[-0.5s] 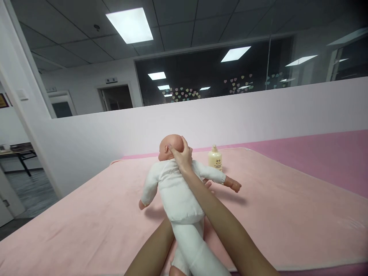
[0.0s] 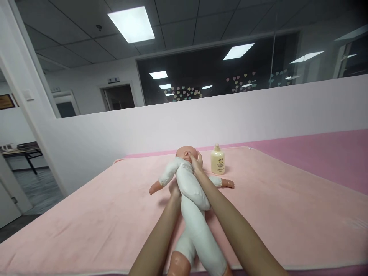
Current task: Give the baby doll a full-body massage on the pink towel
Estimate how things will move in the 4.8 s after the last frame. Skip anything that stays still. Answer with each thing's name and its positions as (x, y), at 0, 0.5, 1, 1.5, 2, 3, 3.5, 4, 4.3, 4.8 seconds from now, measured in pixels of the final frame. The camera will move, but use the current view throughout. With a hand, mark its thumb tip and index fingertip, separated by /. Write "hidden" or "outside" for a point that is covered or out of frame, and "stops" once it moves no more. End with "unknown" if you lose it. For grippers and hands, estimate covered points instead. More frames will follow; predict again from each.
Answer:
baby doll in white bodysuit: (191, 188) (187, 191) (185, 192) (181, 192) (184, 191) (187, 191) stops
right hand: (188, 153)/(195, 149) (184, 162)/(190, 160) (184, 167)/(191, 164) (185, 198)/(181, 195) (192, 199)/(195, 192) (194, 178)/(194, 180) (193, 188)/(190, 186) (193, 188)/(192, 187) (193, 179)/(190, 181) (192, 182)/(190, 182)

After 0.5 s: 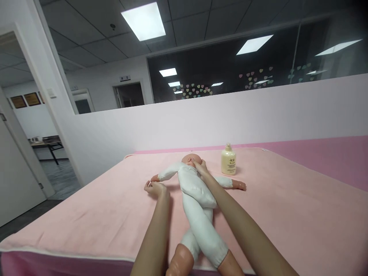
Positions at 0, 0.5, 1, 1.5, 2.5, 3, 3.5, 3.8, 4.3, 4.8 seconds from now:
left hand: (153, 184)/(149, 181) (181, 171)/(183, 168) (178, 183)/(181, 177) (183, 178)/(187, 177) (192, 185)/(193, 183) (191, 178)/(193, 178) (190, 183)/(194, 176) (190, 180)/(192, 178) (188, 174)/(190, 171) (188, 174)/(187, 172)
right hand: (192, 159)/(198, 157) (193, 164)/(200, 162) (194, 195)/(190, 192) (201, 196)/(204, 190) (203, 176)/(203, 178) (202, 186)/(199, 183) (201, 185)/(201, 185) (202, 176)/(198, 178) stops

